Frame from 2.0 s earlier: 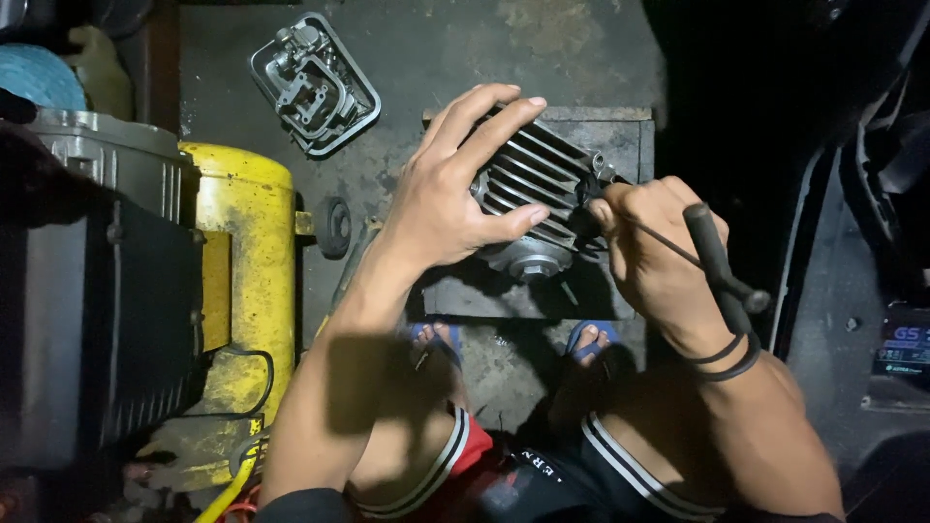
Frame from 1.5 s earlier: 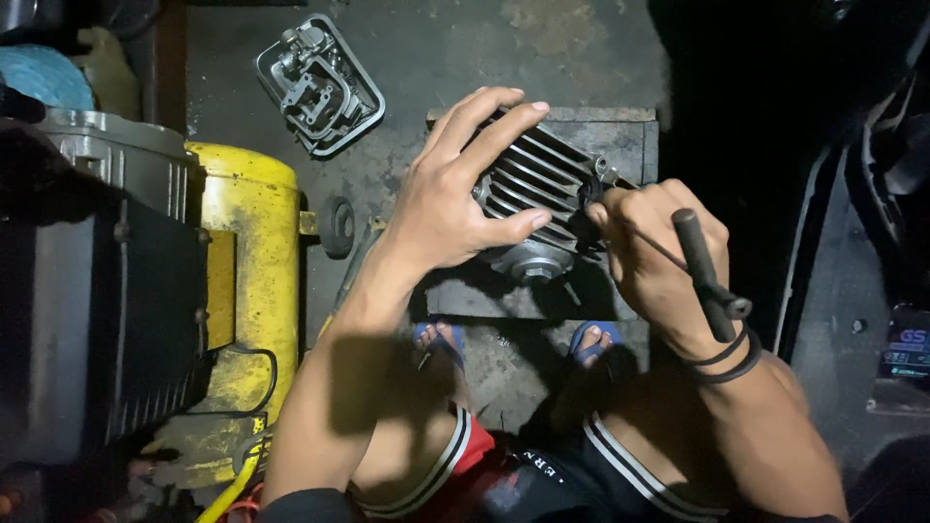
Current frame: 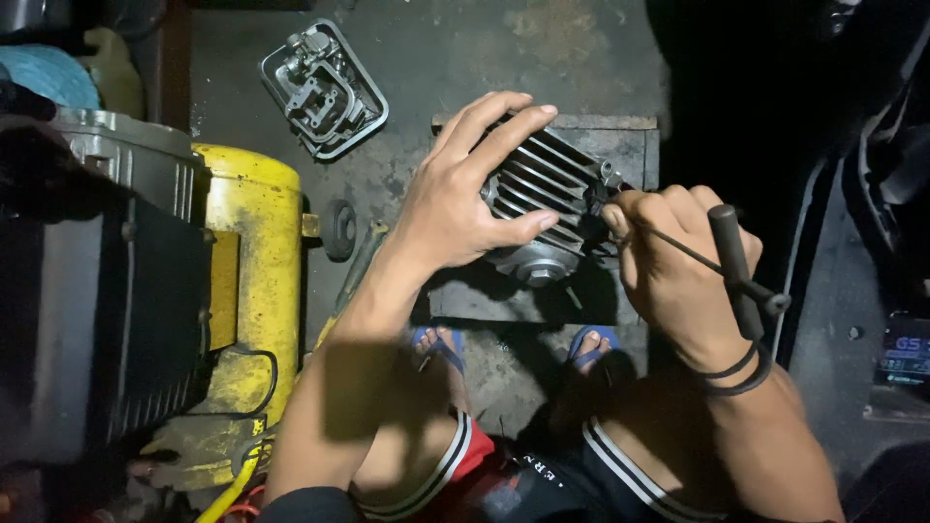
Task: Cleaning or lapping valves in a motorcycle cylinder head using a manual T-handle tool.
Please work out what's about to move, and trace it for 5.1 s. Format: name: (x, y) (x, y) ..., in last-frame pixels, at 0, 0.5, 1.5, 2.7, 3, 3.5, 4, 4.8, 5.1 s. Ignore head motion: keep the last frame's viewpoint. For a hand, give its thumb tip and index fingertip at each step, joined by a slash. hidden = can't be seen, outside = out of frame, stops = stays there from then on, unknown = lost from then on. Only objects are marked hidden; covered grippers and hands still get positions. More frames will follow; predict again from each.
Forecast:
metal T-handle tool: (697, 257) (704, 250) (694, 300) (692, 285) (691, 280) (683, 263) (727, 226) (681, 233) (685, 237)
left hand: (550, 219)/(547, 114) (550, 219)/(546, 113) (547, 216)/(543, 108) (551, 218)/(549, 110) (544, 222)/(545, 115) (541, 224)/(542, 120) (536, 226)/(536, 121) (532, 224)/(531, 116) (529, 221)/(526, 117)
right hand: (614, 200)/(624, 210) (618, 201)/(617, 211) (612, 219)/(619, 218) (621, 216)/(622, 207) (619, 211)/(623, 205) (609, 205)/(609, 188) (616, 202)/(621, 202) (604, 201)/(605, 199) (606, 201)/(606, 200)

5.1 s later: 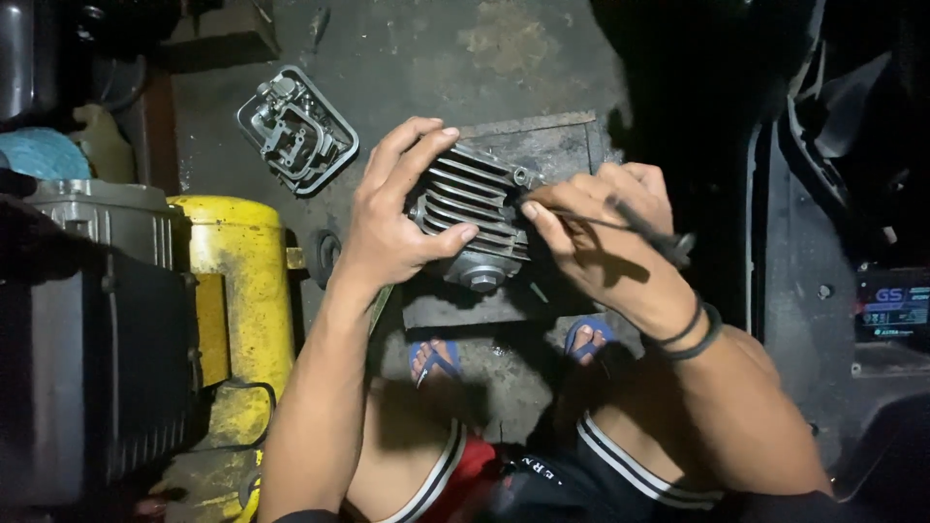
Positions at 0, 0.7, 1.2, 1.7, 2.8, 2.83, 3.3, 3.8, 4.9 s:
metal T-handle tool: (613, 225) (621, 217) (626, 228) (636, 218) (604, 218) (608, 215) (590, 240) (623, 233) (645, 182)
right hand: (536, 203)/(537, 201) (530, 210)/(536, 218) (539, 208)/(535, 211) (541, 212)/(539, 212) (530, 209)/(534, 209) (530, 210)/(534, 209) (522, 213)/(526, 210) (533, 220)/(532, 215) (553, 208)/(551, 215)

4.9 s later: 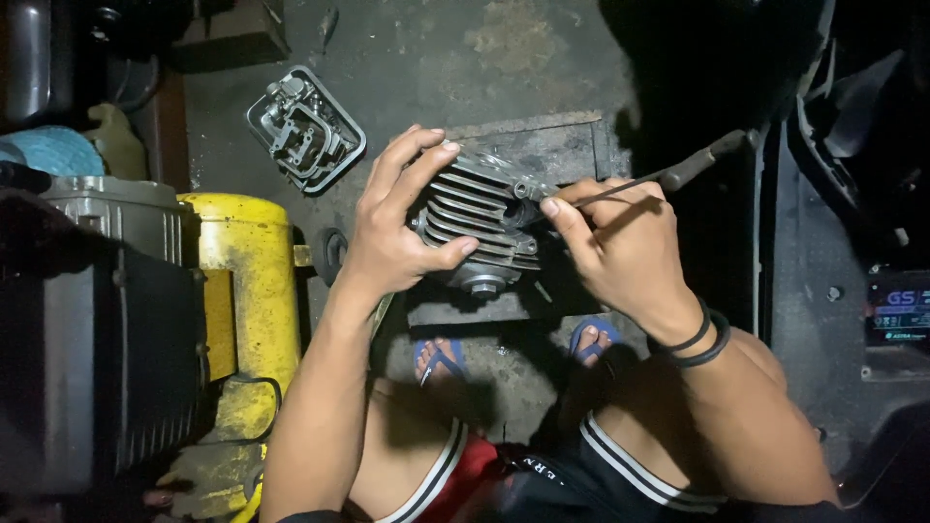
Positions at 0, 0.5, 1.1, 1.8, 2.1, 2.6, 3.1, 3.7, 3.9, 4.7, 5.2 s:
metal T-handle tool: (648, 179) (644, 190) (634, 180) (646, 196) (656, 211) (654, 188) (651, 191) (649, 191) (651, 191) (647, 194) (632, 202)

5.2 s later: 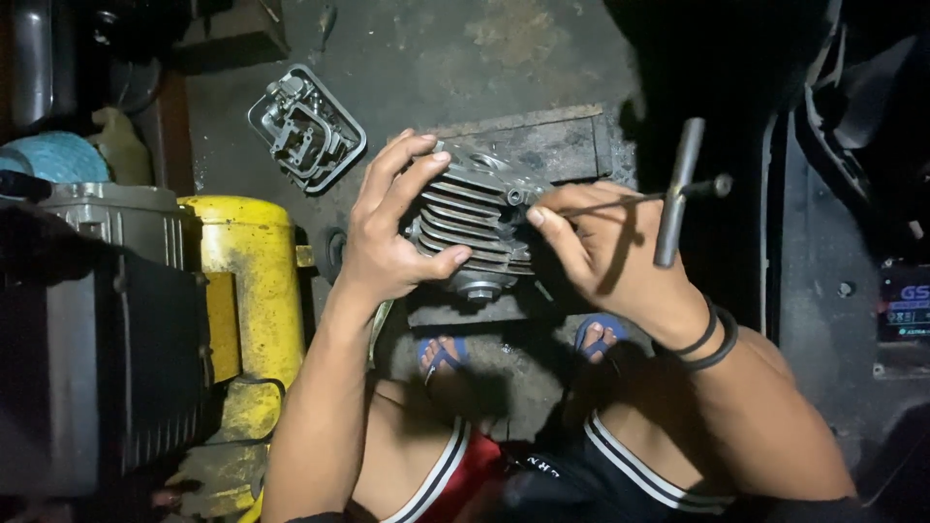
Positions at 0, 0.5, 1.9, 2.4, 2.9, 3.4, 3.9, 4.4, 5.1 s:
metal T-handle tool: (632, 200) (630, 210) (608, 247) (600, 247) (634, 216) (648, 198) (654, 199) (649, 190) (645, 195)
left hand: (483, 249)/(449, 157) (480, 246)/(446, 155) (479, 239)/(446, 150) (483, 242)/(449, 150) (482, 242)/(448, 151) (478, 244)/(445, 153) (480, 222)/(443, 164) (479, 223)/(442, 165) unknown
right hand: (545, 206)/(540, 217) (536, 213)/(536, 217) (537, 224)/(539, 235) (530, 221)/(527, 213) (542, 215)/(541, 215) (554, 215)/(543, 216) stops

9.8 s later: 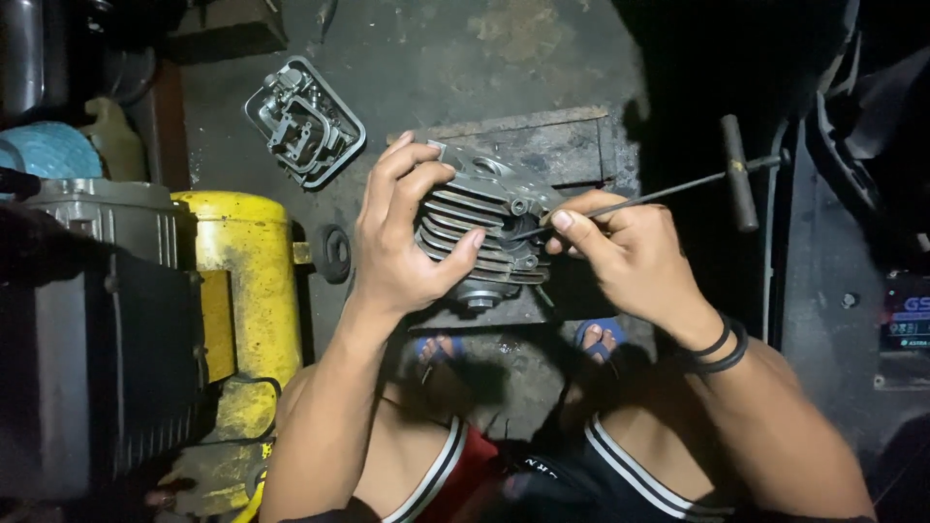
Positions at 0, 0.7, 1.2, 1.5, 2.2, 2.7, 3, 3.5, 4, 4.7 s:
finned metal cylinder head: (481, 224) (481, 223) (481, 223) (482, 223) (480, 220) (478, 222) (477, 222) (463, 228) (430, 221) (423, 221)
metal T-handle tool: (664, 193) (664, 200) (666, 205) (672, 220) (667, 214) (665, 215) (665, 220) (656, 255) (617, 249) (591, 231)
left hand: (488, 230)/(453, 170) (490, 227)/(456, 170) (487, 227)/(453, 168) (489, 227)/(454, 167) (487, 227)/(453, 168) (486, 227)/(452, 168) (484, 229)/(450, 171) (458, 228)/(422, 174) (403, 211)/(367, 164) (391, 221)/(364, 162)
right hand: (563, 218)/(548, 231) (564, 219)/(550, 229) (564, 223)/(549, 228) (555, 225)/(541, 231) (554, 228)/(539, 231) (552, 225)/(537, 231) (549, 227)/(534, 235) (538, 235)/(525, 229) (509, 223)/(505, 213) (482, 218)/(495, 219)

